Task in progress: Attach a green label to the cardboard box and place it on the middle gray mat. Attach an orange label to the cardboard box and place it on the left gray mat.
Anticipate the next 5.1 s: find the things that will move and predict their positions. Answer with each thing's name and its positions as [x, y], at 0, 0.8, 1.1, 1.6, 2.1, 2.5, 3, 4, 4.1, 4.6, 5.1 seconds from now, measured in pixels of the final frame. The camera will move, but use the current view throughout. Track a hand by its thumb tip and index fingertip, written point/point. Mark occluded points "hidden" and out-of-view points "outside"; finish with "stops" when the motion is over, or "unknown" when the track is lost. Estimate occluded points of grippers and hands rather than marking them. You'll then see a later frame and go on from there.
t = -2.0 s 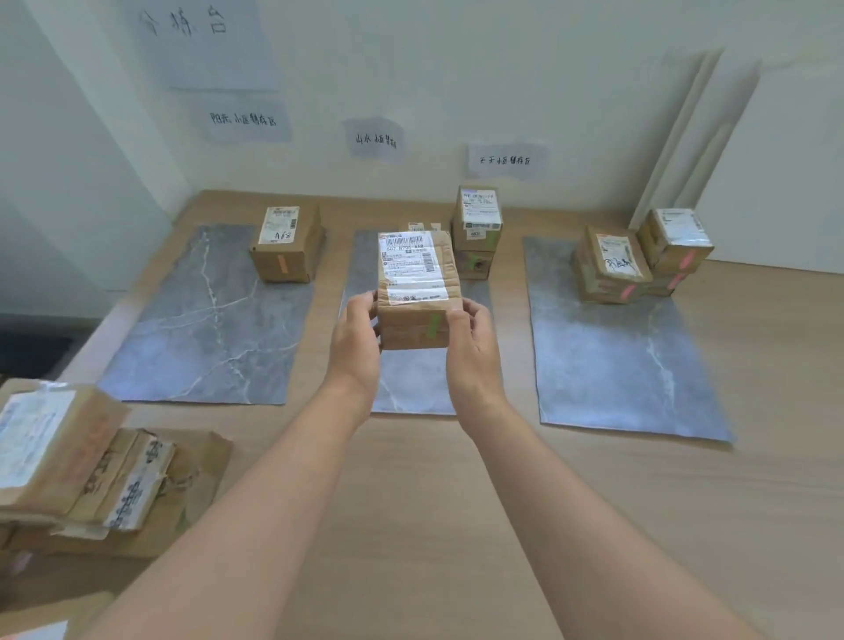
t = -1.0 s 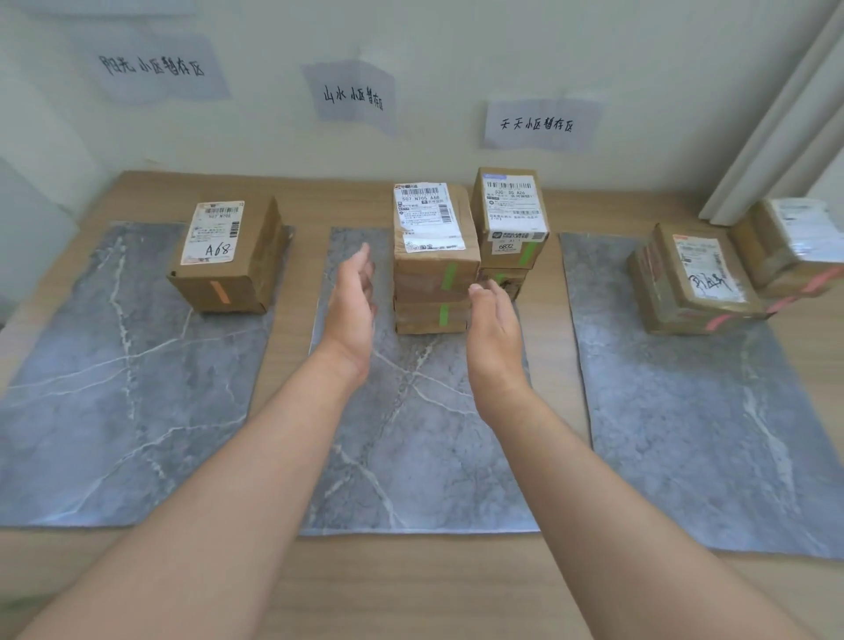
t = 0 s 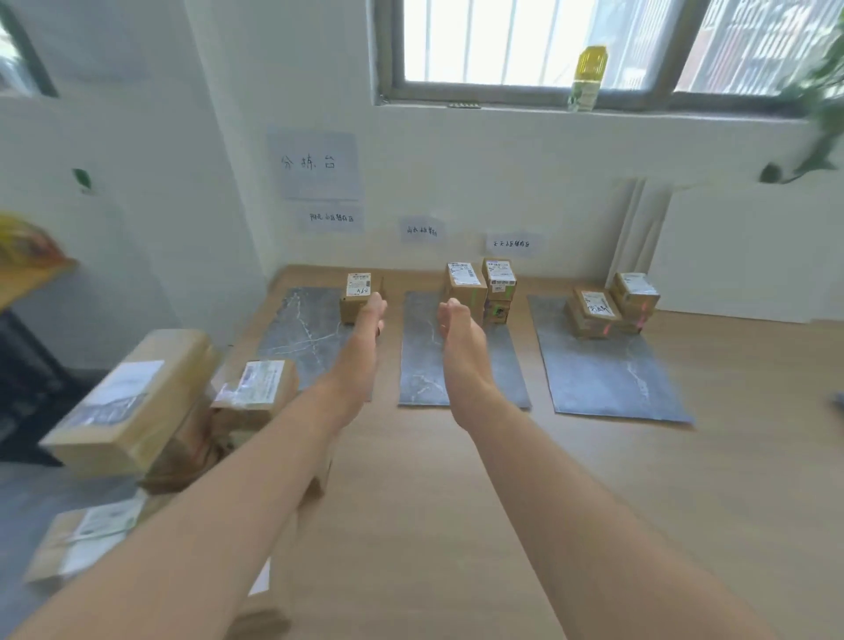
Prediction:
cardboard box with torn shipping label: [264, 587] [264, 587] [264, 587] [255, 559] [294, 545] [412, 517] [509, 519] [528, 507] stops
left hand: [382, 290]/[389, 297] [109, 474]/[170, 457] [98, 521]/[149, 505] [159, 540]/[198, 539] [212, 516]/[247, 522] [361, 485]/[380, 492] [477, 484]/[483, 493] [604, 505]/[617, 513] [608, 538]/[623, 541] [614, 567]/[625, 563] [640, 577]/[654, 581]
right hand: [448, 303]/[432, 307] [302, 464]/[276, 472] [248, 505]/[237, 504] [270, 539]/[253, 553] [310, 542]/[285, 557] [451, 521]/[433, 528] [558, 520]/[542, 519] [627, 581]/[630, 574] [615, 581]/[624, 576] [628, 575]/[632, 576] [661, 579]/[659, 571]

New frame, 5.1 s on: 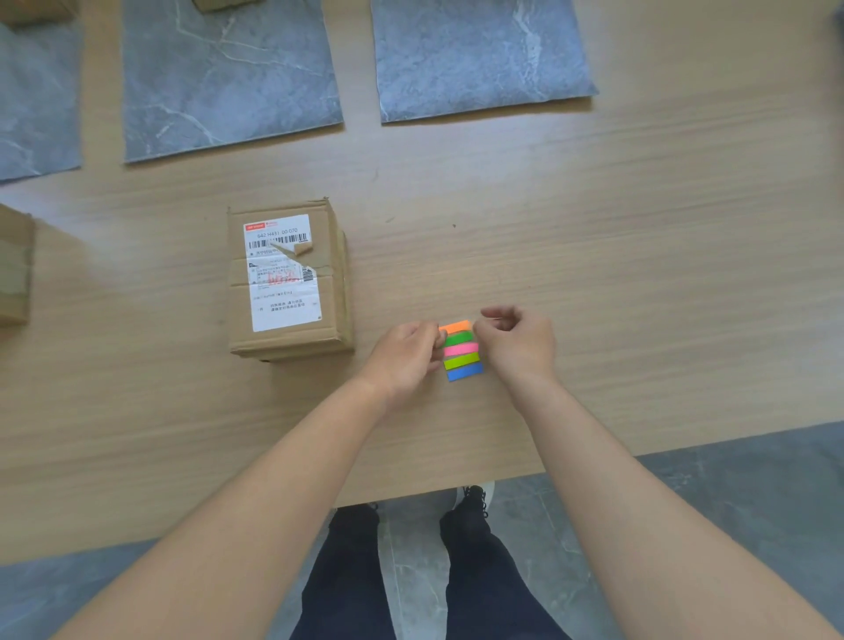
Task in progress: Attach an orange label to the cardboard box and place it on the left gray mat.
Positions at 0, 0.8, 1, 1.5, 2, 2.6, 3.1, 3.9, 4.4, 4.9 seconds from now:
cardboard box with torn shipping label: [287, 280] [287, 280] [287, 280] [287, 280] [287, 280] [280, 288] [125, 155] outside outside outside
orange sticky tab: [456, 327] [354, 369] [319, 359] [319, 355] [314, 352] [295, 356] [152, 259] outside outside outside
left hand: [436, 335]/[447, 339] [345, 381]/[350, 382] [301, 374]/[307, 375] [299, 359]/[306, 370] [288, 365]/[291, 385] [185, 328]/[216, 324] outside outside outside outside
right hand: [482, 324]/[483, 314] [361, 390]/[362, 380] [332, 358]/[329, 334] [307, 347]/[307, 337] [320, 348]/[317, 343] [317, 320]/[298, 307] [136, 159]/[96, 161] outside outside outside

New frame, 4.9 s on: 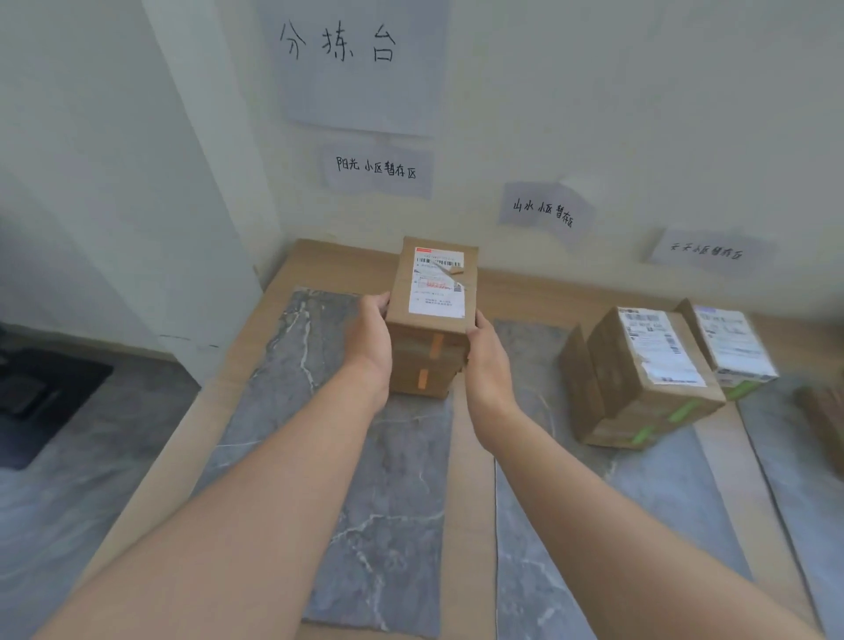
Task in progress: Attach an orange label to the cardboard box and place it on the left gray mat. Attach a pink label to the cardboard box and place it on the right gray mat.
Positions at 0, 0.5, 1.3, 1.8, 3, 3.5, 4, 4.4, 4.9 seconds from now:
left hand: [383, 303]/[417, 307] [383, 296]/[380, 273] unknown
right hand: [466, 330]/[459, 309] [527, 336]/[519, 317] unknown

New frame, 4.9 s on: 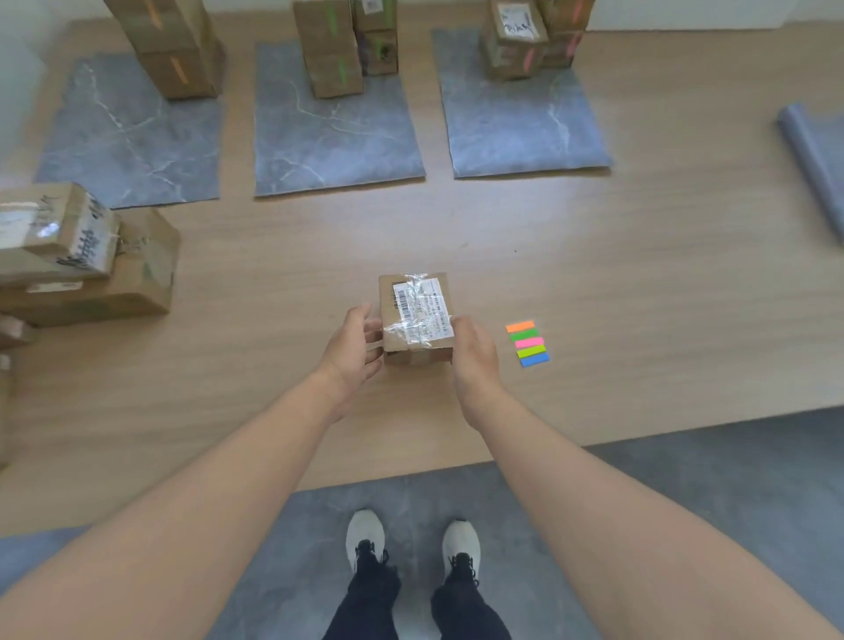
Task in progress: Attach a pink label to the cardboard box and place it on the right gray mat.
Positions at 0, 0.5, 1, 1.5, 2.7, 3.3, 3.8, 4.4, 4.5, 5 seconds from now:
pink sticky tab: hidden hidden hidden hidden hidden hidden hidden [574, 336] [560, 349] [444, 377]
left hand: [368, 308]/[392, 326] [374, 278]/[389, 286] [502, 303]/[517, 319] [507, 308]/[522, 328] [517, 313]/[525, 333] [518, 318]/[535, 343] [520, 322]/[536, 344] [537, 339]/[532, 354] [519, 351]/[524, 358] [442, 383]/[444, 386]
right hand: [456, 323]/[439, 330] [496, 332]/[492, 322] [521, 344]/[525, 344] [519, 338]/[526, 341] [530, 346]/[531, 337] [534, 345]/[537, 346] [532, 343]/[534, 345] [584, 341]/[601, 336] [556, 351]/[574, 340] [457, 388]/[453, 371]

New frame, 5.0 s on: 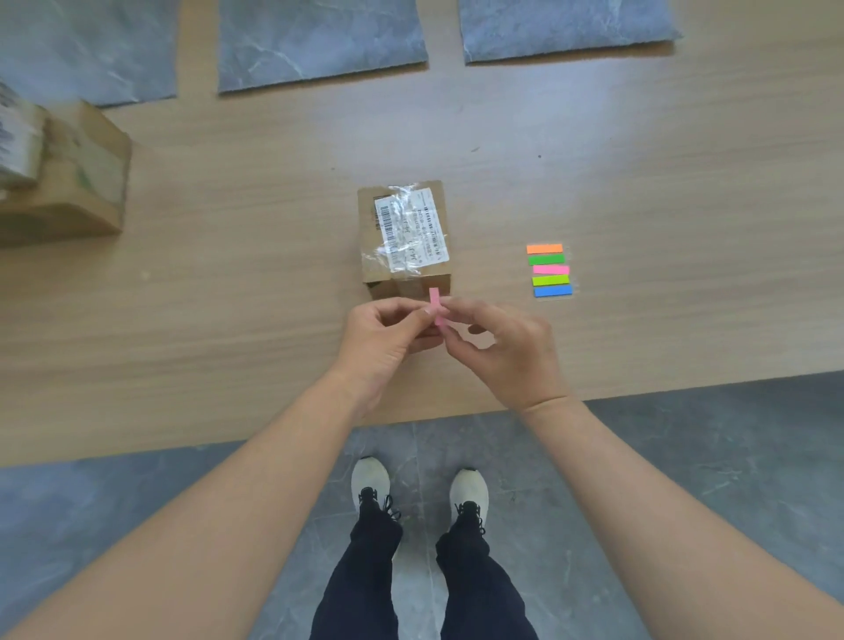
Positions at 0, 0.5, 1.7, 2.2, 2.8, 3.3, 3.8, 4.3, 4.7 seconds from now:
small cardboard box with shiny clear tape: [405, 239] [405, 239] [405, 239] outside outside outside outside outside outside
pink sticky tab: [437, 306] [429, 293] [420, 285] [403, 36] outside outside outside outside outside
left hand: [433, 313]/[437, 317] [427, 293]/[433, 298] [321, 242]/[362, 246] outside outside outside outside outside outside
right hand: [452, 319]/[448, 298] [442, 285]/[440, 265] [452, 249]/[449, 237] outside/[393, 9] outside outside outside outside outside

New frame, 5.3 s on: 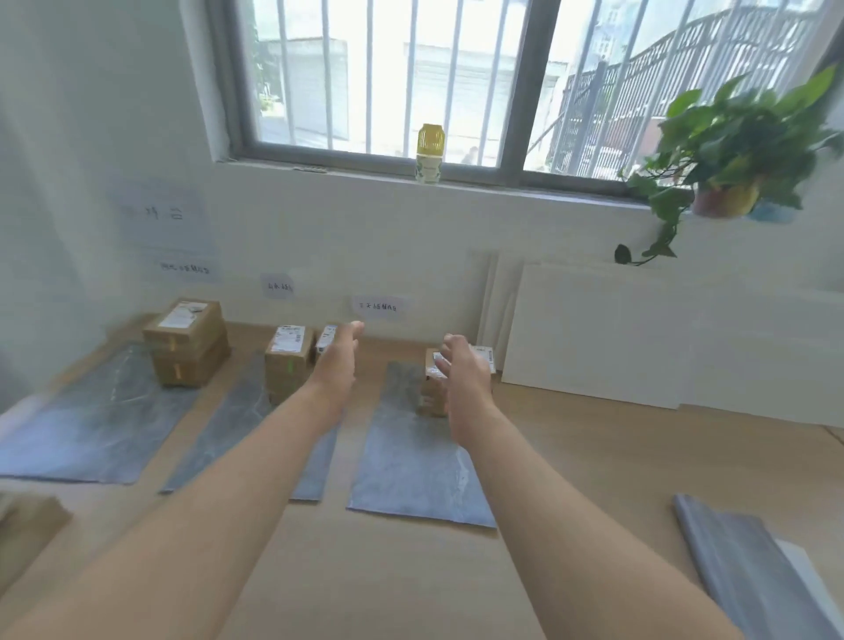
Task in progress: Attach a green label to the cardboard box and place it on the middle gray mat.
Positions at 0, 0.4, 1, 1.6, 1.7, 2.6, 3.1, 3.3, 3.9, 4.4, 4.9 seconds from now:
long cardboard box with scribbled label: hidden outside outside outside outside outside outside outside [153, 538] [238, 602] outside
left hand: [359, 321]/[367, 324] [118, 346]/[175, 344] outside outside outside outside outside outside outside/[39, 563] [149, 590]/[145, 638] outside
right hand: [442, 342]/[435, 343] [270, 359]/[257, 365] outside outside outside outside outside outside [88, 586]/[93, 569] outside outside

